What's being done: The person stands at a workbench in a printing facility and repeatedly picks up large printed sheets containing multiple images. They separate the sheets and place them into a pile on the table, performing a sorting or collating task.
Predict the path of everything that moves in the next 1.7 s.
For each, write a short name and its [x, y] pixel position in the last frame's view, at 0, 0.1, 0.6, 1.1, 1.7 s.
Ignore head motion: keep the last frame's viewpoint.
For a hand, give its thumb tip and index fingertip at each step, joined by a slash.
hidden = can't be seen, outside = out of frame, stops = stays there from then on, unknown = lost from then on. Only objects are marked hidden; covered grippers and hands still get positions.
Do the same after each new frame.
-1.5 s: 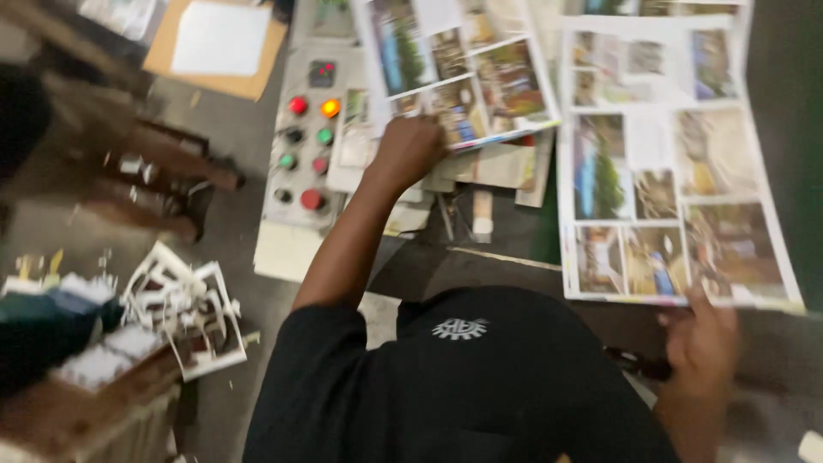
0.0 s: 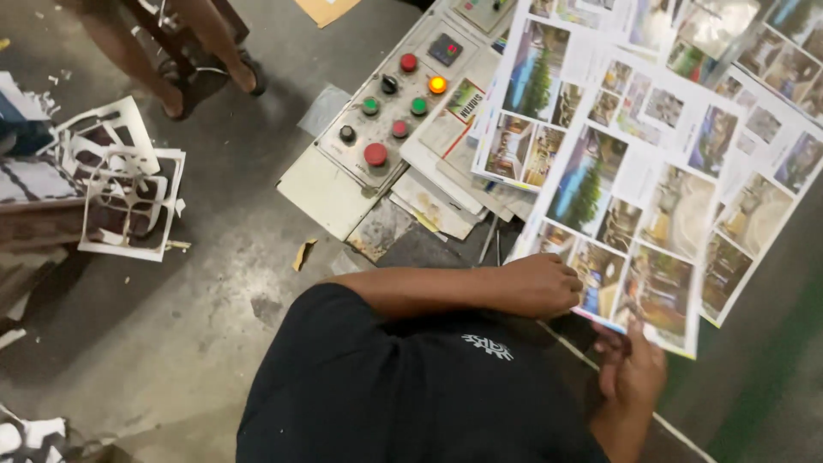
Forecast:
printed photo sheet: [637, 199] [641, 207] [681, 289] [680, 288] [725, 229]
printed photo sheet: [576, 64] [576, 64] [587, 87] [593, 84] [616, 105]
left hand: [562, 305]/[561, 296] [561, 282]/[562, 275] [531, 177]/[530, 170] [543, 177]/[549, 172] [539, 187]/[542, 181]
right hand: [637, 323]/[628, 316] [646, 338]/[641, 330] [669, 413]/[672, 399] [664, 389]/[658, 377] [695, 334]/[693, 329]

